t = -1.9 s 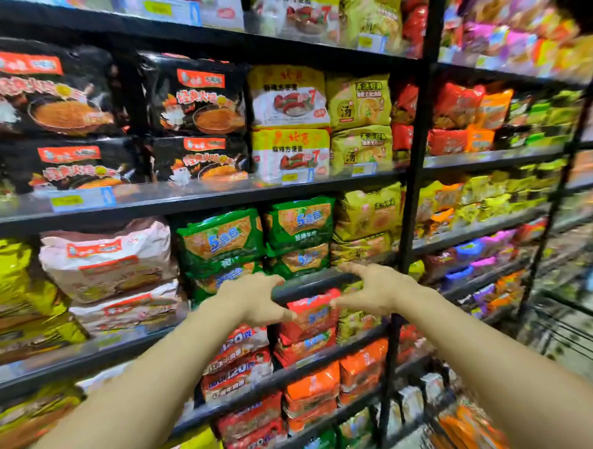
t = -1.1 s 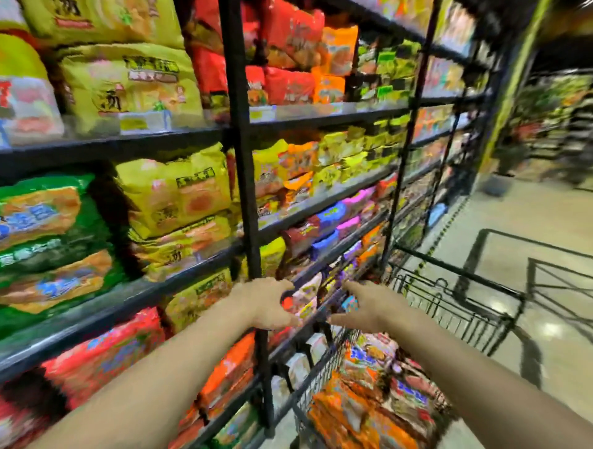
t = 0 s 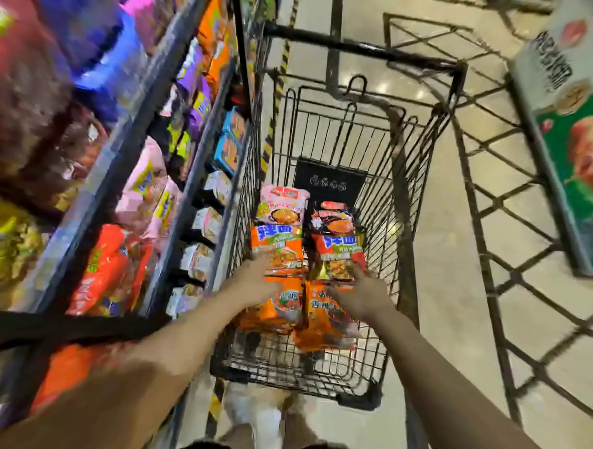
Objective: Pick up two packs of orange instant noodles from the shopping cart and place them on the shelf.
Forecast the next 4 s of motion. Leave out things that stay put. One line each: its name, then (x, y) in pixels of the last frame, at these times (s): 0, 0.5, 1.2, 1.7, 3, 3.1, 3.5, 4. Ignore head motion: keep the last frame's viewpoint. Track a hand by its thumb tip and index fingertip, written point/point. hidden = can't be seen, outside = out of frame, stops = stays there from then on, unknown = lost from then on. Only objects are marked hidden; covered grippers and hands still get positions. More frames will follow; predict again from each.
orange instant noodle pack: (276, 301) (276, 300) (279, 300) (283, 279) hidden hidden hidden hidden
orange instant noodle pack: (329, 310) (333, 307) (326, 311) (353, 291) hidden hidden hidden hidden
left hand: (283, 287)/(271, 251) (271, 310)/(258, 284) (283, 309)/(272, 286) (279, 302)/(269, 268) unknown
right hand: (323, 283)/(350, 267) (323, 311)/(351, 310) (326, 314)/(341, 307) (357, 300)/(370, 285) unknown

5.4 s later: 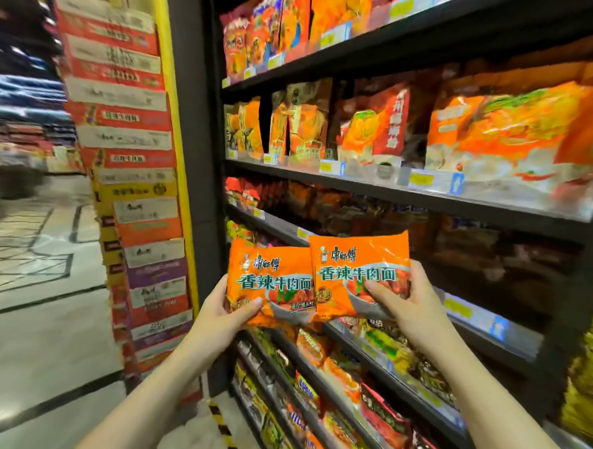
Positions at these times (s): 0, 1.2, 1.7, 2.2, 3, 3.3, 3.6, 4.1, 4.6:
orange instant noodle pack: (271, 283) (249, 211) (271, 195) (289, 199) (289, 201) (289, 201) (289, 201) hidden hidden
orange instant noodle pack: (360, 276) (285, 211) (311, 204) (320, 211) (311, 210) (311, 210) (311, 210) hidden hidden
left hand: (261, 300)/(253, 276) (243, 215)/(243, 207) (262, 194)/(268, 193) (277, 207)/(270, 205) (269, 210)/(281, 197) (269, 218)/(290, 200) (275, 237)/(302, 219) (290, 330)/(348, 303) outside
right hand: (367, 284)/(385, 264) (284, 213)/(294, 205) (312, 207)/(314, 220) (311, 208)/(333, 211) (286, 210)/(313, 205) (284, 220)/(314, 206) (291, 238)/(327, 222) (309, 339)/(383, 339) unknown

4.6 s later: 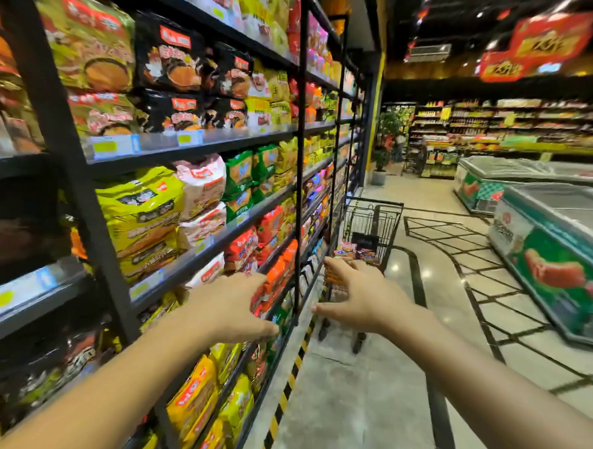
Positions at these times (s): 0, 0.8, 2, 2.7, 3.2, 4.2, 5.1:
orange instant noodle pack: hidden (339, 275) (339, 275) (339, 275) (339, 275) (340, 280) (353, 230)
orange instant noodle pack: hidden (363, 281) (363, 281) (363, 281) (362, 282) (363, 285) (371, 236)
left hand: (284, 326)/(271, 270) (333, 231)/(330, 214) (356, 198)/(355, 193) (354, 239)/(350, 235) (343, 265)/(336, 261) (345, 271)/(340, 270) (354, 223)/(350, 222)
right hand: (307, 306)/(324, 253) (351, 230)/(366, 209) (361, 201)/(369, 195) (362, 233)/(370, 235) (362, 265)/(370, 270) (359, 270)/(367, 272) (368, 224)/(373, 225)

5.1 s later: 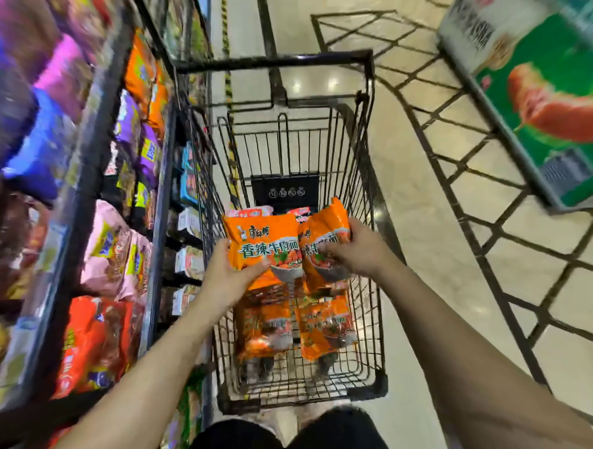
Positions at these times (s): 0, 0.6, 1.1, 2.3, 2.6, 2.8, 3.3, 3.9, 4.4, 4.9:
orange instant noodle pack: (265, 248) outside hidden hidden hidden hidden hidden hidden hidden hidden
orange instant noodle pack: (324, 245) outside hidden hidden hidden hidden hidden hidden hidden hidden
left hand: (269, 263)/(248, 247) outside unknown
right hand: (319, 247)/(333, 232) outside unknown

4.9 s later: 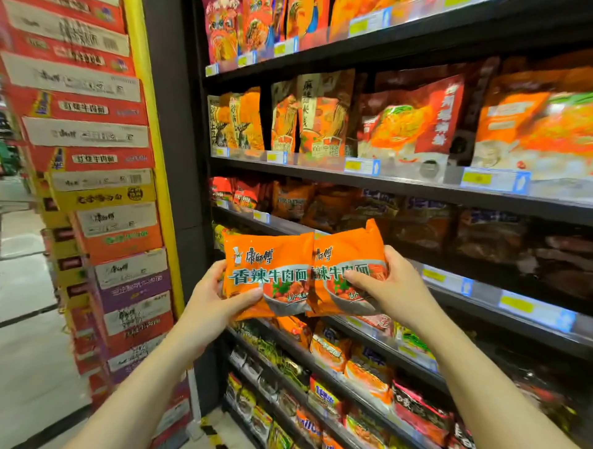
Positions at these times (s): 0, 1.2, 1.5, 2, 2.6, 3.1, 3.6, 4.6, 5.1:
orange instant noodle pack: (269, 275) (275, 197) (285, 199) (284, 202) (285, 201) (285, 201) (285, 201) hidden hidden
orange instant noodle pack: (348, 271) (317, 207) (321, 208) (314, 210) (315, 212) (317, 212) (317, 212) hidden hidden
left hand: (263, 290)/(247, 264) (267, 203)/(268, 193) (277, 202)/(270, 200) (277, 208)/(269, 201) (282, 213)/(283, 207) (273, 219)/(288, 200) (314, 264)/(337, 240) outside unknown
right hand: (343, 272)/(358, 258) (317, 204)/(321, 220) (322, 208)/(325, 221) (323, 213)/(318, 214) (303, 216)/(318, 213) (304, 223)/(329, 208) (360, 274)/(401, 253) unknown

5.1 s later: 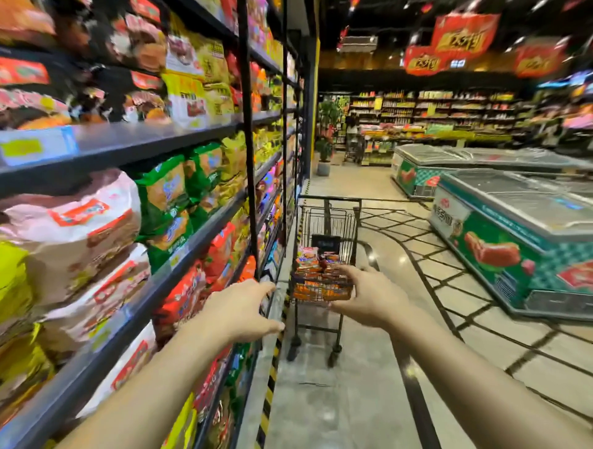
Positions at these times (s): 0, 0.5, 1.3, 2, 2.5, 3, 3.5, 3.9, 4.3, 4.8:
orange instant noodle pack: hidden (308, 288) (308, 288) (308, 288) (308, 288) (307, 288) (309, 286) (310, 290) (312, 277) (316, 237)
orange instant noodle pack: hidden (335, 292) (335, 292) (335, 292) (335, 292) (334, 292) (329, 288) (328, 290) (331, 273) (337, 235)
left hand: (288, 323)/(279, 282) (335, 241)/(328, 225) (321, 210)/(317, 202) (315, 244)/(311, 240) (316, 273)/(307, 273) (311, 286)/(300, 281) (312, 283)/(305, 283) (313, 287)/(306, 285) (315, 271)/(308, 274) (316, 238)/(311, 233)
right hand: (322, 304)/(333, 262) (360, 232)/(364, 211) (335, 209)/(340, 198) (329, 242)/(335, 241) (336, 277)/(341, 278) (330, 291)/(343, 294) (326, 286)/(334, 289) (328, 289)/(333, 290) (330, 272)/(335, 271) (336, 235)/(342, 232)

